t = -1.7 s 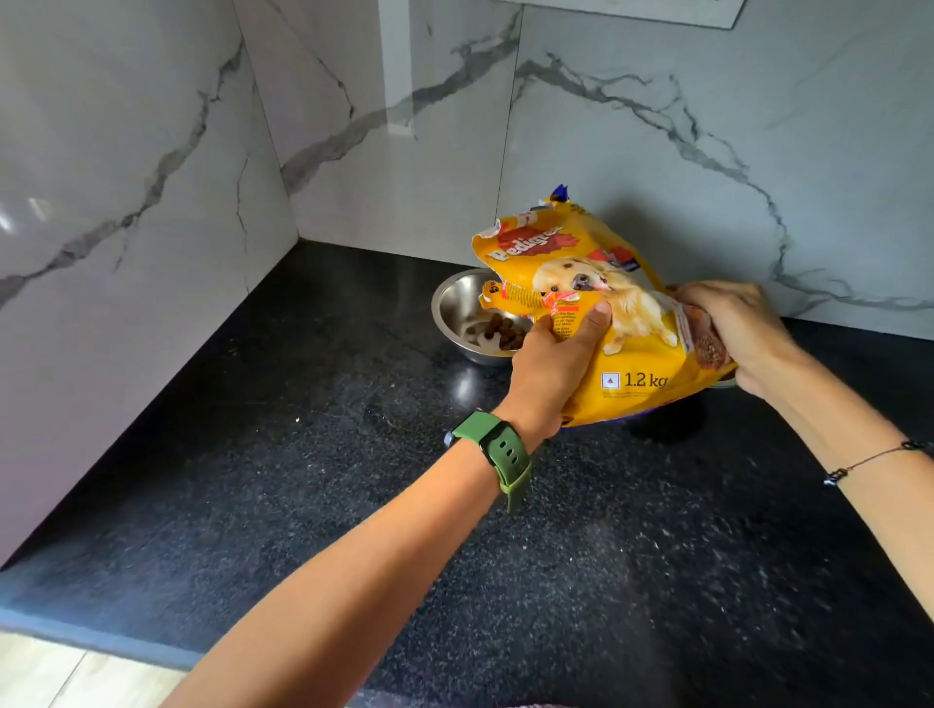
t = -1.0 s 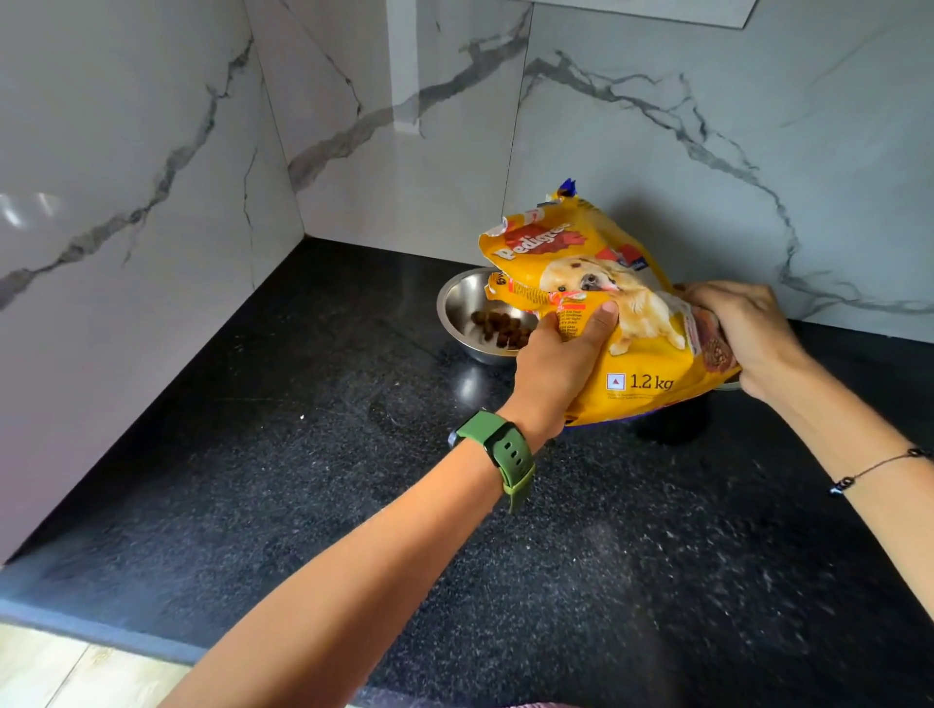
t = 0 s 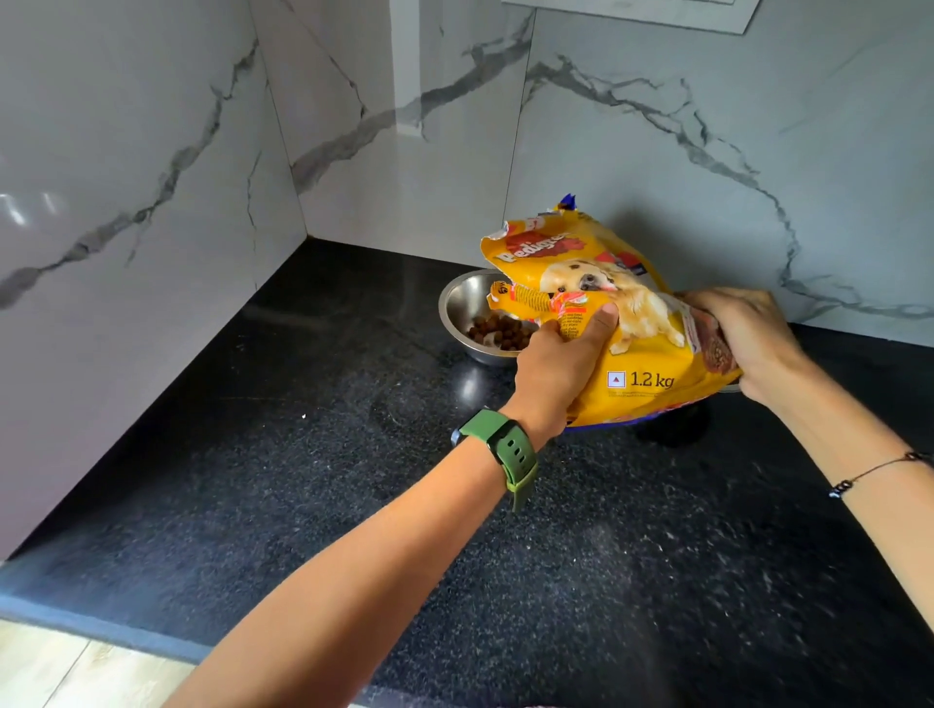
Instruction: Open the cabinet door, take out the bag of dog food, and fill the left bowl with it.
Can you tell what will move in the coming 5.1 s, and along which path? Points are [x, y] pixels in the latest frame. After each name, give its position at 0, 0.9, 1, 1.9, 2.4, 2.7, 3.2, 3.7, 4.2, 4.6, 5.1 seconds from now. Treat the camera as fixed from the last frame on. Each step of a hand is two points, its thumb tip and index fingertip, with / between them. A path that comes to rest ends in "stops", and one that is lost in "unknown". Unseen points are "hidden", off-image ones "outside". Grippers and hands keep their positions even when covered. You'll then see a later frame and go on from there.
yellow Pedigree dog food bag: [613, 307] [610, 304] [610, 306] [620, 295] [619, 293] [617, 298] [617, 295] [616, 293] [615, 293] [616, 289] [619, 280]
left hand: [629, 297]/[588, 310] [629, 289]/[587, 312] [628, 294]/[589, 316] [633, 292]/[592, 297] [626, 287]/[590, 298] [629, 288]/[588, 304] [629, 285]/[595, 304] [618, 284]/[590, 299] [621, 281]/[586, 297] [627, 278]/[592, 293] [628, 271]/[592, 284]
right hand: [682, 291]/[669, 298] [683, 290]/[671, 292] [683, 295]/[672, 296] [701, 282]/[686, 270] [702, 277]/[687, 271] [691, 279]/[682, 282] [698, 273]/[684, 271] [689, 268]/[679, 268] [698, 266]/[685, 265] [703, 262]/[690, 269] [714, 264]/[696, 259]

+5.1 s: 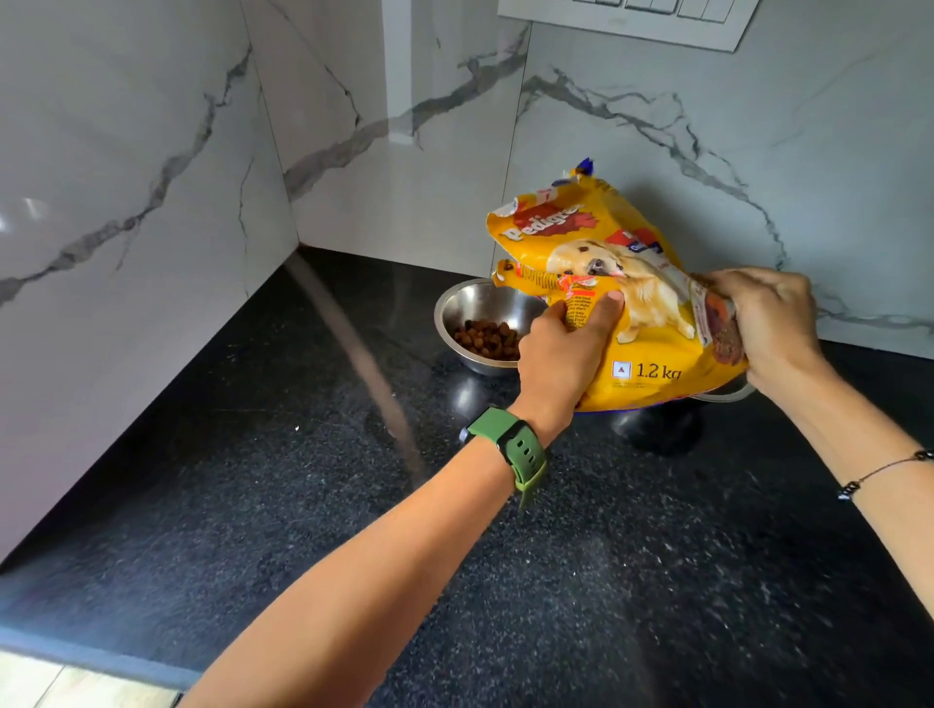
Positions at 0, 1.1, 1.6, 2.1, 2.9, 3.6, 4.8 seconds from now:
left hand: [628, 284]/[590, 295] [630, 288]/[599, 302] [623, 285]/[595, 290] [628, 285]/[605, 291] [631, 282]/[600, 295] [626, 279]/[589, 294] [609, 310]/[582, 307]
right hand: [711, 277]/[694, 272] [720, 280]/[704, 274] [737, 276]/[712, 253] [750, 274]/[720, 256] [740, 273]/[708, 257] [736, 269]/[709, 248] [725, 319]/[705, 294]

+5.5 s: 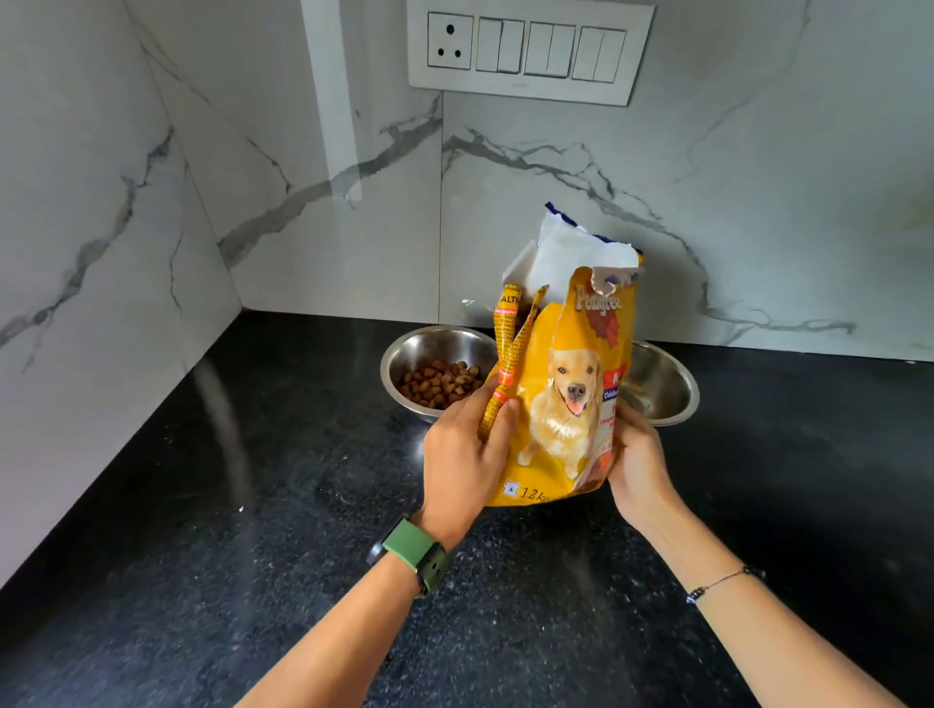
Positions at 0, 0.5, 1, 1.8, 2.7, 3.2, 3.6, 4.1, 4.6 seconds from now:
yellow Pedigree dog food bag: [562, 372] [575, 358] [595, 373] [556, 421] [553, 471] [560, 490] [547, 475] [486, 168] hidden
left hand: [510, 397]/[504, 370] [512, 390]/[508, 377] [514, 392]/[507, 379] [506, 474]/[476, 435] [506, 400]/[481, 362] [546, 463]/[513, 424] [526, 456]/[511, 441] [432, 84]/[392, 125] unknown
right hand: [600, 411]/[586, 395] [610, 389]/[588, 368] [634, 353]/[595, 346] [621, 432]/[608, 390] [595, 397]/[591, 415] [632, 494]/[590, 423] [581, 438]/[584, 406] [591, 9]/[567, 1] unknown

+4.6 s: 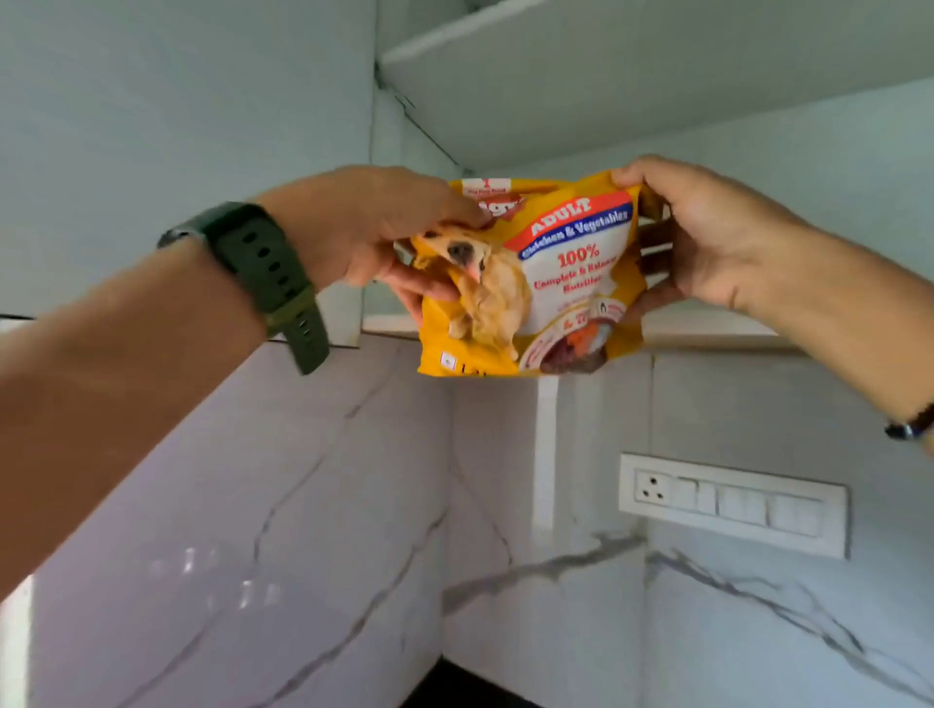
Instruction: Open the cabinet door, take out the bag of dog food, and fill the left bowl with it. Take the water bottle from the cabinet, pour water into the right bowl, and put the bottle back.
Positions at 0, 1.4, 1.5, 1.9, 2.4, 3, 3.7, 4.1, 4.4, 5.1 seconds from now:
yellow Pedigree dog food bag: [528, 277] [472, 283] [468, 281] [472, 275] hidden hidden hidden hidden hidden hidden
left hand: [493, 228]/[471, 246] [469, 265]/[450, 268] [464, 268]/[451, 265] [520, 235]/[500, 229] outside/[929, 230] outside outside outside outside outside
right hand: [606, 179]/[613, 212] [484, 252]/[490, 255] [491, 247]/[499, 249] [714, 248]/[754, 259] outside outside outside outside outside outside

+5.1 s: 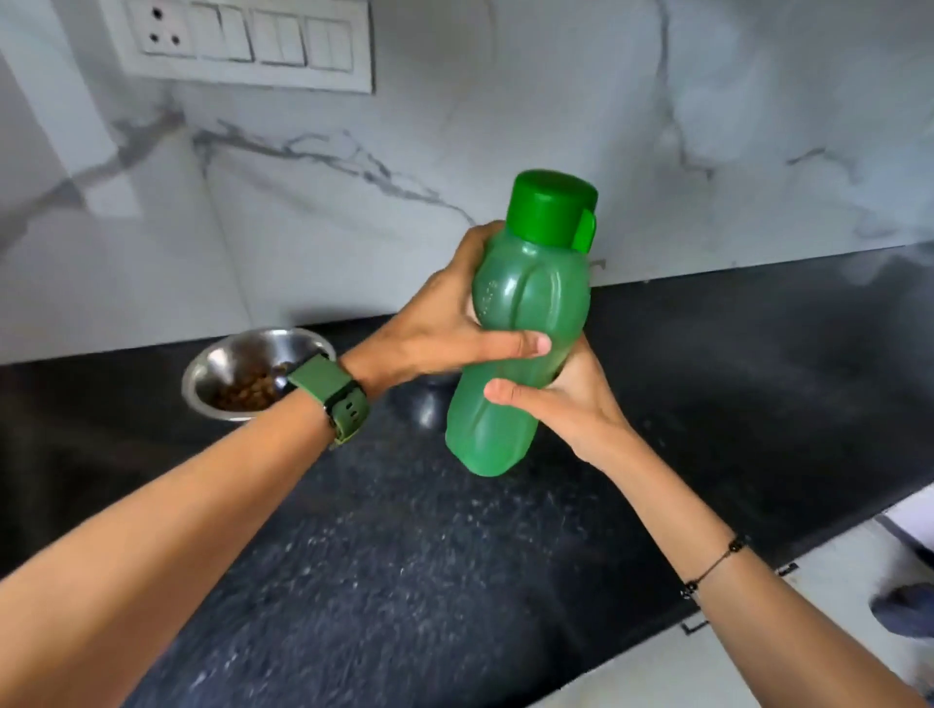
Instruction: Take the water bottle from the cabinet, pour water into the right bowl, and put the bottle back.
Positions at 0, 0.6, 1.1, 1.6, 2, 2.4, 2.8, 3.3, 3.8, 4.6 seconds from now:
green plastic water bottle: [520, 339] [498, 404] [498, 418] [491, 407] [498, 410] [491, 406] [504, 408] [487, 409] stops
green bottle cap: [552, 207] [515, 310] [515, 300] [505, 314] [517, 296] [507, 307] [513, 299] [508, 305] [504, 308] [509, 301]
left hand: [552, 342]/[517, 229] [542, 358]/[525, 295] [556, 311]/[530, 286] [501, 208]/[505, 244] [492, 265]/[527, 280] [528, 247]/[563, 304] [479, 291]/[505, 268] [514, 257]/[550, 294] [489, 242]/[536, 258] [487, 258]/[493, 260]
right hand: [480, 388]/[516, 315] [473, 456]/[504, 383] [460, 454]/[496, 393] [464, 456]/[497, 390] [462, 454]/[488, 390] [462, 455]/[493, 388] [459, 454]/[486, 388] stops

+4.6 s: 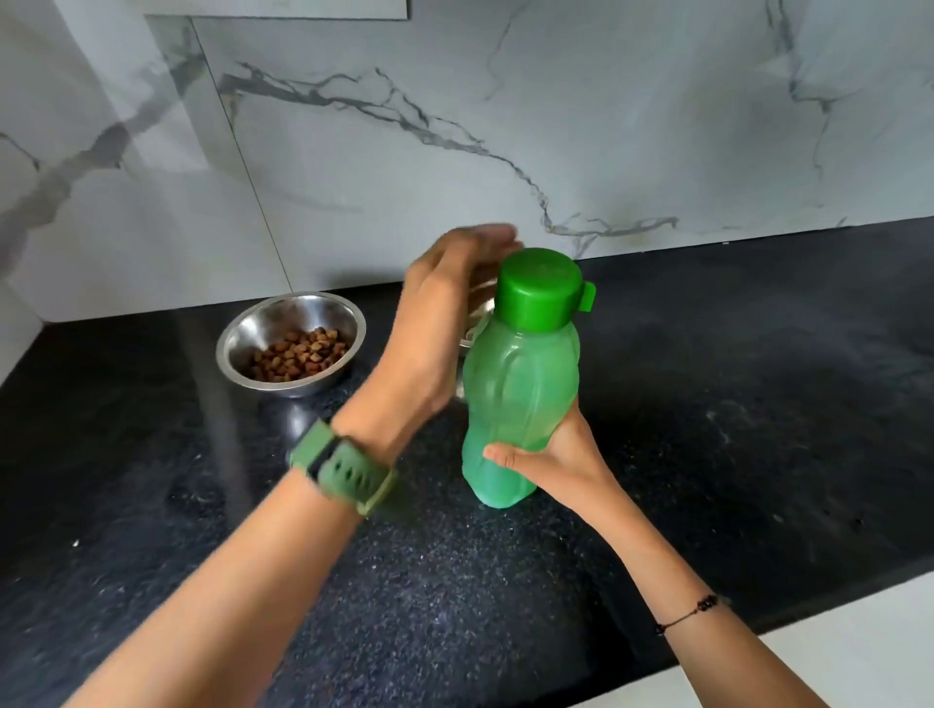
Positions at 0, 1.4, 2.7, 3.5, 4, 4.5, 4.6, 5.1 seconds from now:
green plastic water bottle: [520, 393] [523, 374] [615, 372] [636, 376] [645, 376] stops
green bottle cap: [539, 288] [414, 443] [423, 441] stops
steel bowl: [476, 315] [476, 315] [472, 330] [467, 339] stops
left hand: [516, 229]/[526, 230] [451, 433]/[414, 387] [443, 361]/[444, 383] [438, 370]/[442, 383] stops
right hand: [481, 452]/[518, 375] [489, 427]/[517, 366] [589, 406]/[611, 348] [607, 405]/[624, 341] [617, 408]/[633, 339] stops

